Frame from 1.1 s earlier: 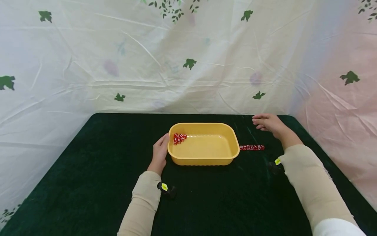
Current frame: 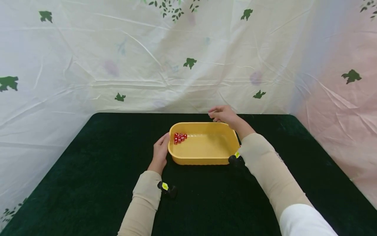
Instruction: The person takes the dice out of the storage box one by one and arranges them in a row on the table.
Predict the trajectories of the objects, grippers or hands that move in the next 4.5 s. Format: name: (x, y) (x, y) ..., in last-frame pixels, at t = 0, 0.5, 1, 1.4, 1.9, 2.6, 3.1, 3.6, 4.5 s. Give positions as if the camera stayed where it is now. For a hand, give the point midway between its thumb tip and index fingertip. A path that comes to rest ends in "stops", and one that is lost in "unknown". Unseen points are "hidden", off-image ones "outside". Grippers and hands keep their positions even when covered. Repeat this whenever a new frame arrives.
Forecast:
red die with white dots: (180, 141) (180, 141) (180, 141) (180, 141) (180, 141) (180, 141) (180, 139) (182, 133) (197, 122)
right hand: (209, 113) (193, 121) (183, 131) (180, 138) (180, 140) (179, 143) (179, 141) (182, 133) (197, 121)

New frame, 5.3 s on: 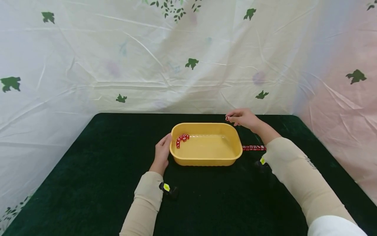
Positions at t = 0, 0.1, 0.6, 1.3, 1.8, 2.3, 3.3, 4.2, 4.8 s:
red die with white dots: (227, 118) (230, 119) (246, 124) (265, 136) (269, 142) (270, 146) stops
right hand: (227, 118) (230, 118) (246, 123) (266, 134) (271, 141) (272, 144) (269, 146) (262, 124) (235, 113)

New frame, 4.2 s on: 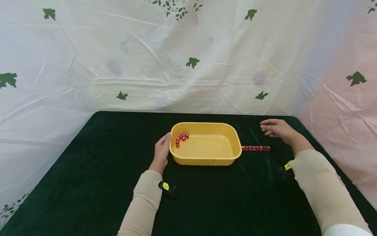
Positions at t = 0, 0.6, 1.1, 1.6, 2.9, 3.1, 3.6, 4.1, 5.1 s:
red die with white dots: (184, 139) (184, 139) (184, 139) (184, 139) (184, 139) (184, 139) (185, 140) (186, 141) (193, 129)
right hand: (261, 124) (235, 113) (210, 114) (193, 121) (184, 138) (184, 138) (185, 141) (185, 143) (192, 129)

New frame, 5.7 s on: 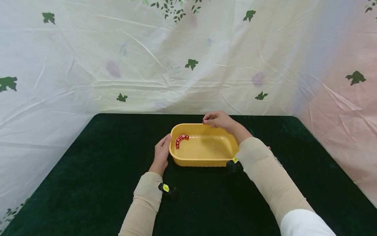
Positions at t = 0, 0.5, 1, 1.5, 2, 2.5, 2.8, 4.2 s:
red die with white dots: (204, 122) (225, 116) (250, 121) (266, 133) (272, 144) (272, 147) stops
right hand: (204, 122) (225, 115) (250, 120) (267, 132) (274, 142) (273, 146) (272, 146) (264, 123)

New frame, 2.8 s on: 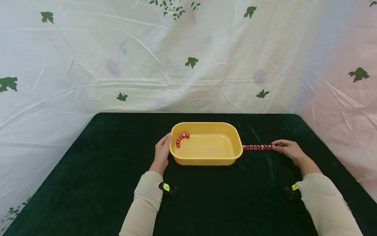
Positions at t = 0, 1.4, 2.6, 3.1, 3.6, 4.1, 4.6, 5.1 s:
right hand: (274, 145) (265, 121) (205, 118) (188, 129) (186, 134) (186, 138) stops

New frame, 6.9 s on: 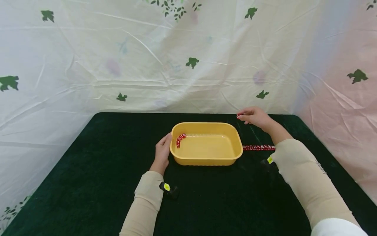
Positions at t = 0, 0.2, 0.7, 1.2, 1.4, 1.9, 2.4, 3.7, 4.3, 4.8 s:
red die with white dots: (239, 116) (249, 118) (266, 129) (276, 141) (276, 144) (276, 147) (276, 148) (276, 148) hidden hidden
right hand: (238, 116) (248, 118) (266, 127) (276, 139) (276, 142) (276, 145) (275, 146) (268, 120) (243, 112) (219, 113)

